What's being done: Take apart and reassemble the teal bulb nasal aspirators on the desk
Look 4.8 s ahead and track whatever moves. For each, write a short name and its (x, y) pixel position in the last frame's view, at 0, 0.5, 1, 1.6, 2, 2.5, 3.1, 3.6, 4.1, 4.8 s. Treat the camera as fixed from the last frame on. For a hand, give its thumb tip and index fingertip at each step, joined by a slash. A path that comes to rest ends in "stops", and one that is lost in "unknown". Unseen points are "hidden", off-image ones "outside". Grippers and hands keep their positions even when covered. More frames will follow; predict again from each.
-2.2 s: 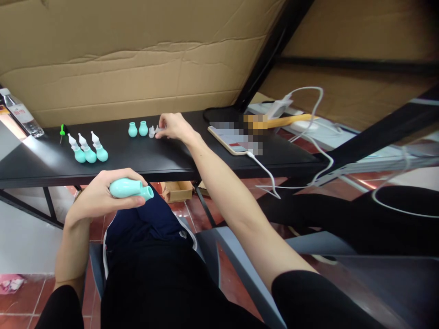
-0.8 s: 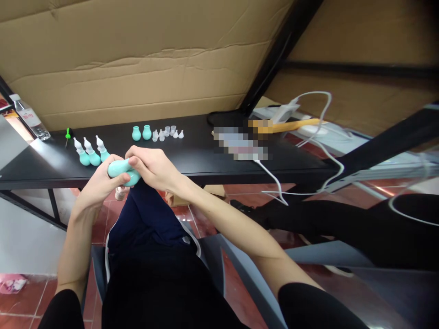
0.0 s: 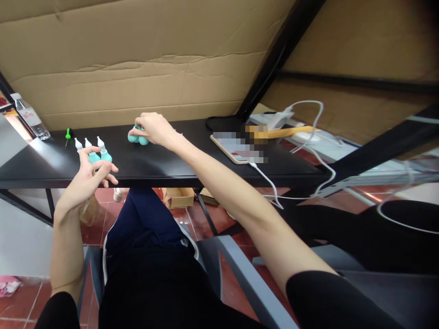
pair of teal bulbs: (138, 137) (123, 139) stops
pair of teal aspirator bulbs: (100, 155) (100, 155) (100, 155) (100, 155) (100, 155) (102, 158) (142, 181) (142, 174) (152, 181) (140, 182)
pair of white nozzle tips: (94, 143) (94, 143) (94, 143) (94, 143) (94, 143) hidden hidden hidden (173, 172) (173, 176)
pair of clear connectors: (97, 149) (97, 149) (97, 149) (97, 149) (97, 149) (114, 156) (140, 165) (157, 168) (166, 177) (159, 179)
left hand: (116, 158)/(101, 153) (110, 164)/(95, 154) (107, 164)/(93, 153) (105, 166)/(92, 154) (90, 154)/(82, 152) (87, 153)/(69, 146) (158, 184)/(152, 182) (156, 183)/(151, 170) (163, 192)/(156, 184) (155, 192)/(148, 186)
right hand: (129, 130)/(137, 133) (119, 140)/(119, 137) (122, 139)/(120, 137) (124, 141)/(119, 134) (96, 121)/(94, 125) (84, 144)/(94, 147) (126, 139)/(146, 157) (152, 149)/(157, 167) (170, 151)/(168, 173) (171, 159)/(172, 183)

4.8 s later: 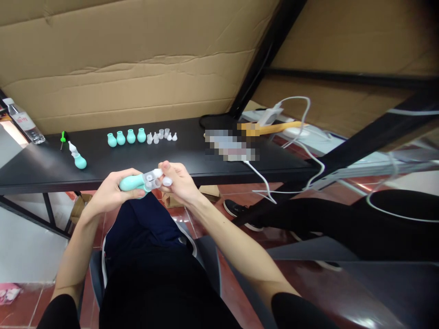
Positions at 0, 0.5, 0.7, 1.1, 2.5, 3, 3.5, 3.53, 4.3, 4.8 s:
pair of teal aspirator bulbs: (134, 184) (129, 182) (124, 179) (120, 179) (122, 178) (146, 193) (152, 202) (153, 202) (120, 176) (116, 173)
pair of white nozzle tips: (163, 177) (171, 161) (180, 144) hidden (175, 140) stops
pair of clear connectors: (152, 180) (147, 177) (142, 171) (139, 171) (140, 170) (155, 176) (172, 183) (172, 182) hidden hidden
left hand: (149, 193)/(143, 187) (146, 193)/(139, 184) (143, 188)/(135, 179) (140, 188)/(132, 178) (141, 186)/(133, 180) (158, 197)/(146, 196) (168, 208)/(162, 203) (168, 210)/(163, 205) (137, 180)/(128, 175) (136, 174)/(125, 171)
right hand: (162, 161)/(166, 183) (162, 152)/(178, 169) (176, 140)/(182, 151) (164, 139)/(173, 142) (169, 122)/(170, 138) (151, 162)/(158, 184) (162, 147)/(165, 181) (162, 147)/(165, 180) (140, 143)/(147, 138) (139, 145)/(147, 142)

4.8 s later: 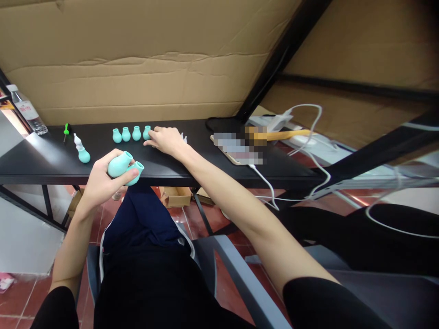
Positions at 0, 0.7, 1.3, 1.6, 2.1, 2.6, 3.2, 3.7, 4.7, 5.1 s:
pair of teal aspirator bulbs: (126, 167) (124, 167) (124, 167) (124, 167) (124, 166) (122, 165) (120, 158) (118, 138) (122, 140) (122, 140)
teal aspirator bulb: (84, 155) (84, 155) (84, 155) (84, 155) (84, 155) (84, 155) (84, 155) (84, 155) (89, 154) (106, 161)
white nozzle tip: (77, 140) (77, 140) (77, 140) (77, 140) (77, 140) (77, 140) (77, 140) (77, 140) (87, 137) hidden
clear connector: (80, 147) (80, 147) (80, 147) (80, 147) (80, 147) (80, 147) (80, 147) (83, 146) (88, 145) (112, 154)
left hand: (143, 170)/(131, 167) (142, 170)/(129, 167) (143, 170)/(129, 167) (140, 169)/(128, 166) (138, 170)/(129, 166) (135, 168)/(127, 164) (129, 163)/(121, 158) (107, 156)/(95, 147) (97, 157)/(93, 152) (118, 159)/(113, 161)
right hand: (144, 142)/(152, 139) (153, 146)/(158, 138) (155, 144)/(158, 133) (156, 143)/(160, 131) (155, 144)/(160, 130) (151, 142)/(159, 127) (118, 157)/(113, 153) (116, 137)/(112, 130) (125, 137)/(122, 130) (105, 149)/(121, 158)

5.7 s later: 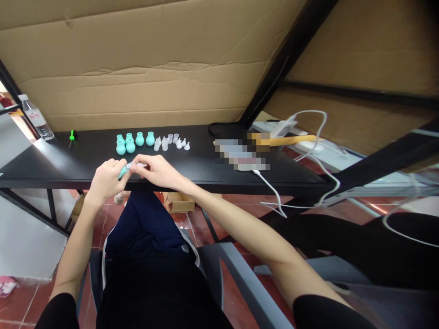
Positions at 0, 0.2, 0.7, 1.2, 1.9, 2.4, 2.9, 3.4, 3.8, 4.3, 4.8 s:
teal aspirator bulb: (123, 172) (126, 176) (134, 184) (120, 161) (123, 163) stops
clear connector: (130, 166) (138, 169) (151, 171) hidden hidden hidden (170, 146) stops
left hand: (131, 169)/(124, 174) (129, 174)/(128, 177) (144, 184)/(136, 187) (122, 161)/(126, 155) (127, 163)/(125, 158) (126, 163)/(125, 158) (126, 163)/(126, 157) (127, 163)/(126, 157) (127, 163)/(127, 157) (127, 163)/(127, 157) (130, 164)/(124, 159)
right hand: (127, 167)/(132, 171) (123, 173)/(137, 175) (144, 155)/(156, 176) (166, 145)/(179, 144) (159, 144)/(174, 142) (161, 151)/(173, 153) (164, 155)/(174, 153) (166, 146)/(176, 148) (174, 128)/(177, 137) (176, 147)/(179, 147) (175, 138)/(181, 139)

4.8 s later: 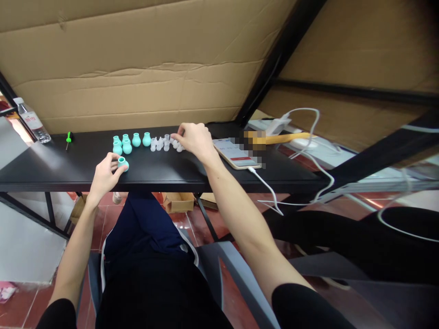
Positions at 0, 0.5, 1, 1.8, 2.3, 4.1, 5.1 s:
teal aspirator bulb: (123, 164) (124, 164) (138, 143) (138, 146) stops
teal aspirator bulb: (147, 140) (147, 140) (147, 140) (147, 140) (146, 139) (122, 160) (119, 164)
clear connector: hidden hidden hidden hidden hidden (144, 144) (125, 156)
right hand: (172, 138)/(178, 139) (121, 161)/(121, 162) (134, 137)/(136, 138) (143, 126)/(141, 130) (145, 135)/(140, 134) (141, 142)/(146, 143) (123, 156)/(127, 155)

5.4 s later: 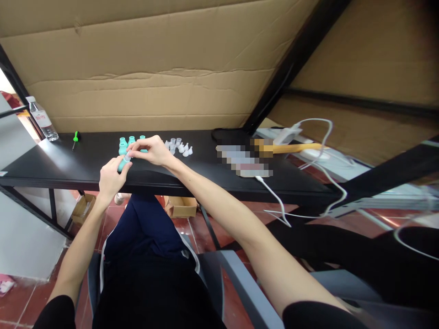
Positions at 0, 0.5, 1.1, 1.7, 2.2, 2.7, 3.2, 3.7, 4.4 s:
clear connector: (128, 156) (125, 156) (126, 160) (127, 163) (129, 162) (131, 161) (132, 160) (132, 161) (135, 166)
white nozzle tip: (186, 153) (186, 153) (186, 153) (186, 153) (186, 153) (186, 153) (186, 153) (186, 151) (141, 164)
left hand: (129, 163)/(128, 158) (125, 162)/(123, 157) (127, 164)/(126, 161) (126, 166)/(130, 162) (124, 164)/(125, 159) (127, 164)/(126, 151) (130, 166)/(129, 161) (131, 166)/(128, 163) (134, 170)/(133, 167)
right hand: (127, 156)/(132, 158) (124, 157)/(125, 158) (125, 162)/(126, 163) (129, 166)/(131, 164) (128, 166)/(130, 162) (127, 162)/(131, 162) (180, 134)/(185, 138) (184, 151)/(184, 152) (141, 163)/(143, 165)

